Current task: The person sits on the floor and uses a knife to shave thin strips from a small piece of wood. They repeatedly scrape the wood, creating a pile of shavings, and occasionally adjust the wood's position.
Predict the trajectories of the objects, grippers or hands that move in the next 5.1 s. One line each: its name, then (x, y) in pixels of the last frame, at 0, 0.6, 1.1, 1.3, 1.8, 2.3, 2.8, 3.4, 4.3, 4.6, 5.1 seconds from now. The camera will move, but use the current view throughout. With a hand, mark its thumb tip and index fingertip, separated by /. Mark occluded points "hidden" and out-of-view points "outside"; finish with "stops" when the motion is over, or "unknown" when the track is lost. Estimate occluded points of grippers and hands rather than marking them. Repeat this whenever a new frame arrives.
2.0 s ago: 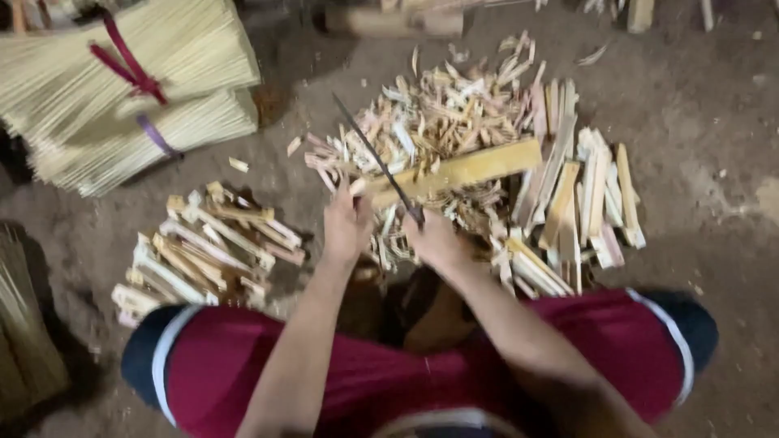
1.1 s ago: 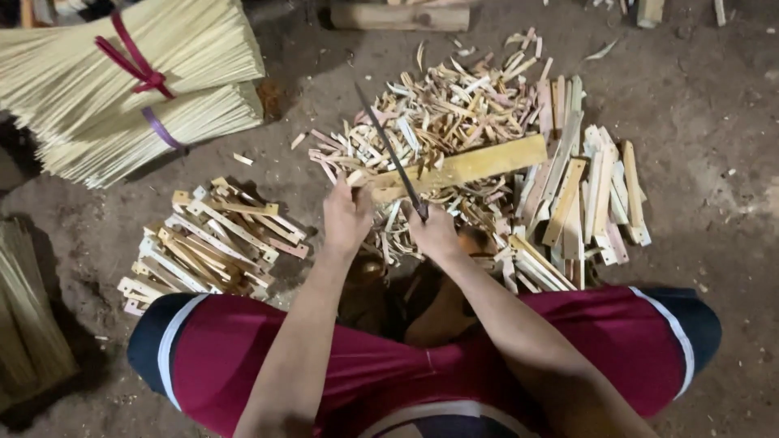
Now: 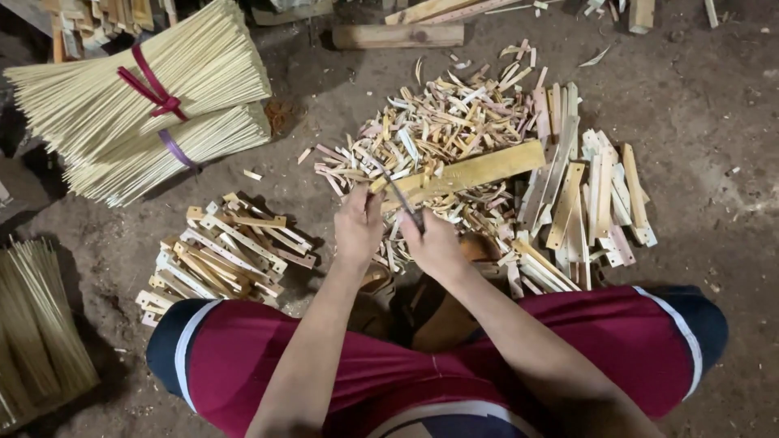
long dark knife: (392, 185) (375, 176) (378, 177) (411, 133) (408, 134) (376, 167) (381, 160) (400, 137) (400, 168) (414, 184) (276, 216)
small yellowish wooden slat: (377, 186) (374, 195) (374, 197) (374, 191) (378, 196) (374, 191) (375, 185) (378, 183) (375, 180) (358, 182) (235, 235)
left hand: (385, 195)/(380, 188) (375, 208)/(370, 199) (376, 209)/(373, 201) (378, 204)/(375, 201) (379, 206)/(379, 206) (381, 200)/(376, 192) (379, 197)/(376, 197) (388, 193)/(380, 184) (381, 192)/(379, 194) (376, 195)/(362, 182) (284, 239)/(283, 239)
right hand: (393, 220)/(408, 235) (393, 226)/(412, 249) (396, 226)/(411, 252) (410, 211)/(416, 230) (412, 215)/(421, 229) (392, 225)/(408, 244) (398, 217)/(412, 234) (400, 208)/(410, 221) (413, 205)/(420, 208) (417, 216)/(431, 215) (325, 248)/(327, 248)

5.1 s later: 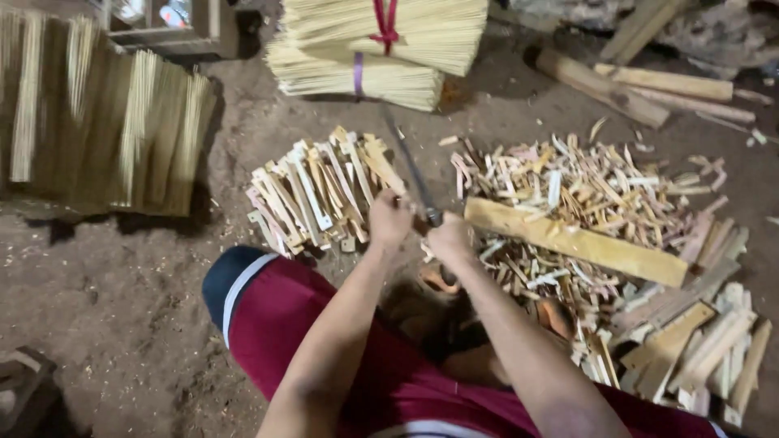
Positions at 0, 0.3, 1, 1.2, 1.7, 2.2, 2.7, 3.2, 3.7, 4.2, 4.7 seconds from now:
long dark knife: (413, 174) (353, 164) (663, 289) (707, 342) (723, 352) (692, 230) (605, 171) (548, 193) (690, 214) (630, 176) (619, 168)
small yellowish wooden slat: (387, 170) (318, 172) hidden hidden hidden hidden hidden (364, 180) stops
small pale wooden slat: hidden hidden (740, 344) (740, 344) (746, 329) (671, 253) (562, 202) (537, 194) (538, 198) (549, 210) (541, 209)
left hand: (409, 198)/(406, 196) (340, 186)/(326, 185) (612, 281)/(607, 260) (682, 337)/(678, 309) (622, 322)/(618, 305) (618, 242)/(594, 215) (544, 200)/(542, 191) (537, 197)/(529, 193) (520, 222)/(513, 222) (537, 215)/(531, 207) (536, 204)/(528, 199)
right hand: (436, 227)/(434, 227) (364, 210)/(368, 212) (630, 301)/(635, 307) (680, 336)/(680, 341) (710, 357)/(705, 358) (637, 275)/(642, 283) (568, 238)/(575, 237) (531, 244)/(532, 253) (614, 254)/(601, 247) (578, 249)/(568, 265) (573, 243)/(567, 267)

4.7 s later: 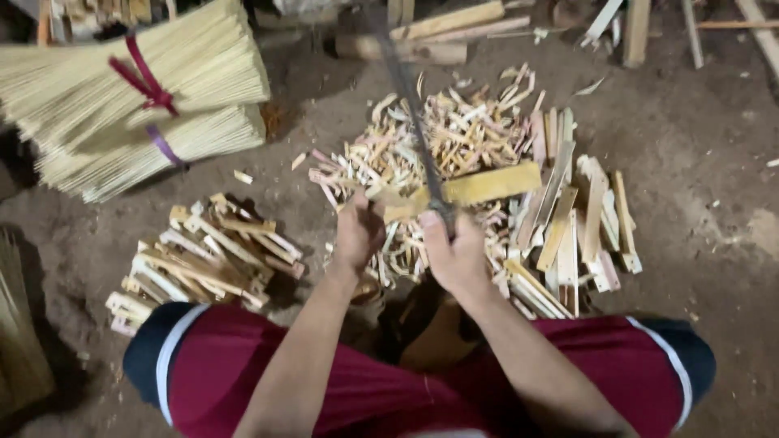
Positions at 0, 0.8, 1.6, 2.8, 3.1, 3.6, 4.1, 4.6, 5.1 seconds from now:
long dark knife: (417, 134) (396, 180) (415, 175) (431, 205) (411, 177) (439, 160) (409, 144) (400, 170) (393, 185)
small pale wooden slat: (386, 197) (380, 193) (384, 190) (382, 193) (384, 188) (434, 242) (377, 201) stops
left hand: (383, 193)/(376, 191) (383, 202)/(373, 198) (389, 200)/(371, 185) (385, 198)/(368, 181) (387, 199)/(370, 180) (424, 242)/(430, 233) (385, 203)/(377, 190) (377, 200)/(369, 201) (370, 203)/(365, 203)
right hand: (419, 218)/(429, 239) (413, 233)/(425, 249) (414, 222)/(431, 243) (412, 221)/(429, 234) (415, 231)/(425, 250) (428, 220)/(433, 227) (419, 222)/(428, 237) (402, 233)/(416, 255) (411, 227)/(412, 258)

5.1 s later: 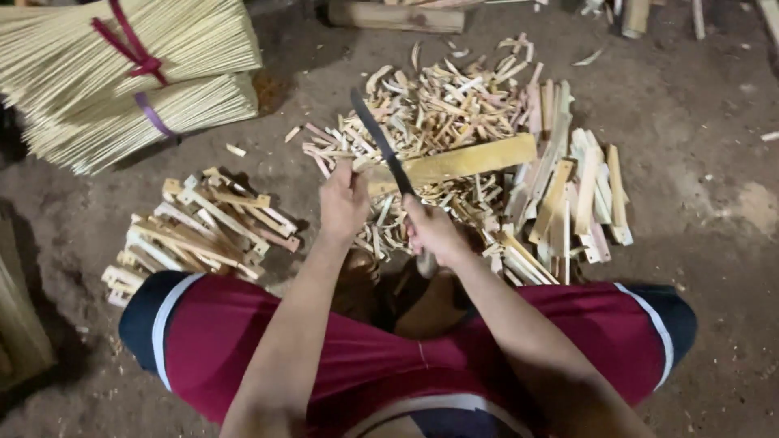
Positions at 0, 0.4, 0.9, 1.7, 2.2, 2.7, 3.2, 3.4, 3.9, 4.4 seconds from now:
long dark knife: (388, 156) (406, 185) (419, 115) (418, 185) (464, 94) (403, 142) (381, 160) (390, 143) (392, 143) (383, 151)
small pale wooden slat: (369, 169) (374, 171) (374, 174) (380, 170) (382, 150) (380, 171) stops
left hand: (365, 174)/(360, 174) (366, 173)/(358, 175) (372, 174)/(363, 178) (379, 176)/(373, 175) (381, 183)/(371, 188) stops
right hand: (406, 198)/(407, 230) (396, 207)/(409, 223) (417, 196)/(424, 202) (402, 202)/(409, 210) (434, 182)/(426, 200) (407, 206)/(417, 225) (396, 216)/(412, 227) (401, 207)/(415, 225) (404, 201)/(417, 225) (396, 212)/(404, 234)

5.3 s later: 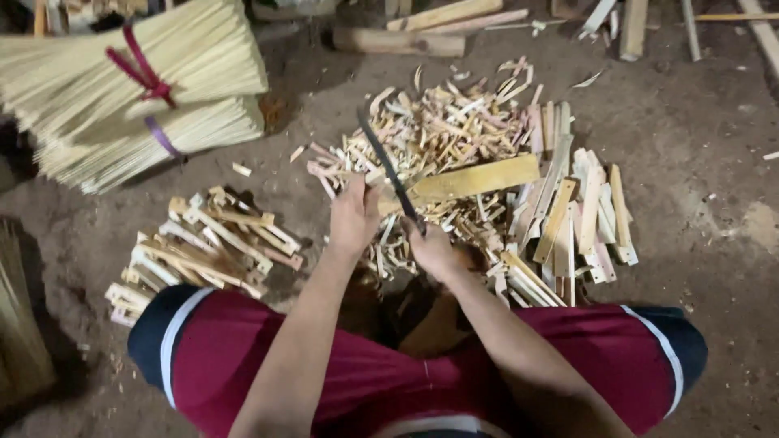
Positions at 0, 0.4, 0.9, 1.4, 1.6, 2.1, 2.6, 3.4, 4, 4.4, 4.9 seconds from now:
long dark knife: (388, 169) (385, 170) (389, 172) (391, 176) (392, 171) (399, 169) (406, 154) (400, 170) (386, 165) (214, 235) (414, 196)
small pale wooden slat: (375, 180) (371, 174) (374, 178) (377, 176) (382, 174) (383, 177) (379, 176) (381, 180) (326, 198) (166, 264) (194, 247)
left hand: (376, 187)/(368, 192) (367, 186)/(361, 189) (372, 188)/(366, 185) (384, 189)/(377, 190) (382, 186)/(376, 189) (384, 192)/(380, 191) (380, 191)/(376, 186) (381, 190)/(374, 185) (342, 202)/(337, 199) (203, 267)/(197, 281) (378, 204)/(369, 188)
right hand: (401, 224)/(409, 248) (401, 226)/(413, 247) (398, 223)/(411, 241) (401, 221)/(418, 238) (399, 226)/(413, 249) (409, 232)/(412, 249) (412, 217)/(421, 235) (406, 218)/(416, 237) (380, 210)/(386, 223) (251, 283)/(263, 285) (402, 212)/(414, 214)

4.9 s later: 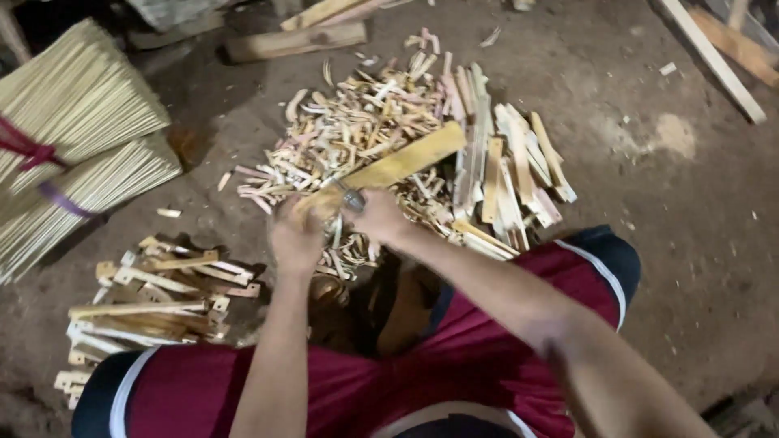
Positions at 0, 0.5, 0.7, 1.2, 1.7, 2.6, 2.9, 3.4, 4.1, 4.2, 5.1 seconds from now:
long dark knife: (347, 193) (493, 136) (484, 126) (487, 80) (339, 165) (312, 192) (306, 176) (308, 121) (346, 207) (307, 188) (314, 176)
small whitish wooden slat: hidden hidden (465, 183) (473, 99) (296, 165) (292, 204) (281, 203) (291, 198) (289, 203) (286, 200) (301, 196)
left hand: (316, 210)/(302, 197) (470, 209)/(461, 182) (472, 207)/(460, 181) (450, 184)/(432, 161) (310, 208)/(308, 207) (312, 201)/(308, 201) (292, 208)/(286, 202) (299, 209)/(294, 200) (291, 210)/(288, 206) (291, 209)/(288, 211) (299, 204)/(296, 199)
right hand: (339, 212)/(353, 211) (477, 179)/(482, 181) (470, 157)/(474, 161) (472, 157)/(475, 161) (349, 214)/(368, 221) (334, 234)/(353, 245) (323, 227)/(345, 240) (327, 203)/(331, 223) (334, 221)/(336, 215) (339, 231)/(355, 244) (337, 227)/(357, 249)

